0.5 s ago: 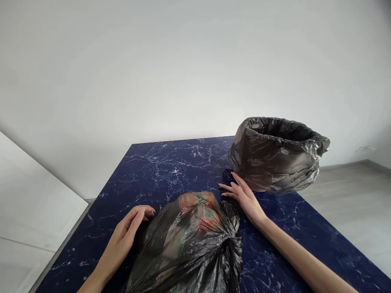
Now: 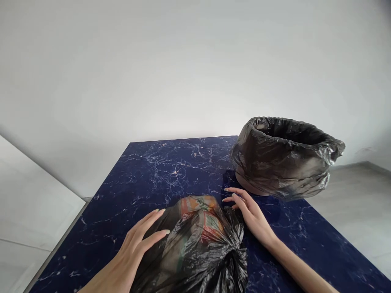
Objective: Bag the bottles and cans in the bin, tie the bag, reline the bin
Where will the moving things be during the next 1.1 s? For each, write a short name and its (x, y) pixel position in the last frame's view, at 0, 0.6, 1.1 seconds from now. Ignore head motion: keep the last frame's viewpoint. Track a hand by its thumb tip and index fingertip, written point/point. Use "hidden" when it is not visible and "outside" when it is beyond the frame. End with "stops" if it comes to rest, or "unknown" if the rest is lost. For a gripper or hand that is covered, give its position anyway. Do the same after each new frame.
black plastic trash bag: (192, 247) (189, 215) (191, 214)
left hand: (168, 269)/(167, 225) (157, 240)/(158, 230) (170, 257)/(179, 242)
right hand: (234, 195)/(228, 190) (234, 204)/(231, 201) (212, 249)/(208, 233)

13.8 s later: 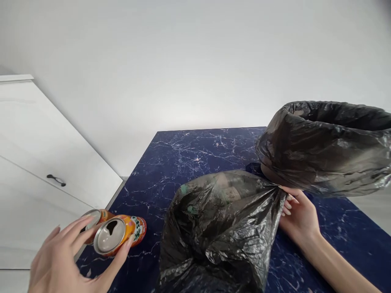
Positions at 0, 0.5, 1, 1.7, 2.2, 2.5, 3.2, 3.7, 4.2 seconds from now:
black plastic trash bag: (219, 232) (219, 230) (222, 227) (223, 219) (224, 219) (223, 221) (221, 222) stops
right hand: (280, 188)/(294, 201) (279, 188)/(291, 200) (277, 188)/(288, 200) (275, 186)/(288, 201) (274, 186)/(287, 200) (274, 186)/(286, 200) (273, 185)/(286, 199) (274, 185)/(286, 200) (278, 186)/(291, 199)

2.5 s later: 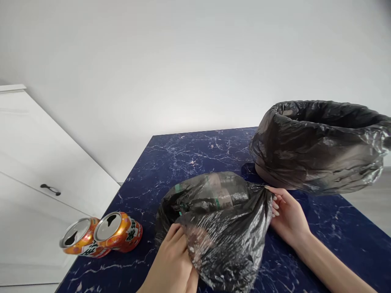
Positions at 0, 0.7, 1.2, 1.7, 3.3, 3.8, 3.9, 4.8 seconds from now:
black plastic trash bag: (217, 226) (214, 227) (214, 225) (214, 225) hidden hidden hidden (221, 218)
clear bottle with teal cap: hidden hidden hidden (213, 208) (105, 198) (99, 196) stops
left hand: (192, 250)/(218, 231) (185, 226)/(199, 200) (189, 214)/(197, 190) (184, 215)/(183, 210) (93, 182)/(90, 171) (106, 185)/(64, 159) (99, 189)/(53, 162) (193, 196)/(194, 187)

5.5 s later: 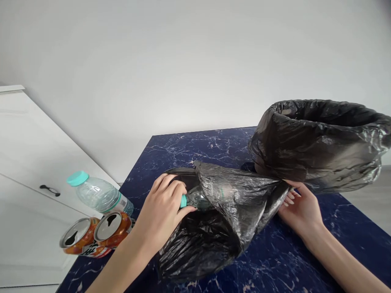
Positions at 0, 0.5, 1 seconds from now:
black plastic trash bag: (221, 220) (240, 239) (239, 237)
clear bottle with teal cap: (211, 196) (186, 213) (112, 194)
left hand: (193, 208)/(187, 196) (144, 216)/(136, 195) (94, 180)/(74, 166)
right hand: (283, 183)/(297, 192) (286, 185)/(284, 184) (284, 184)/(282, 184)

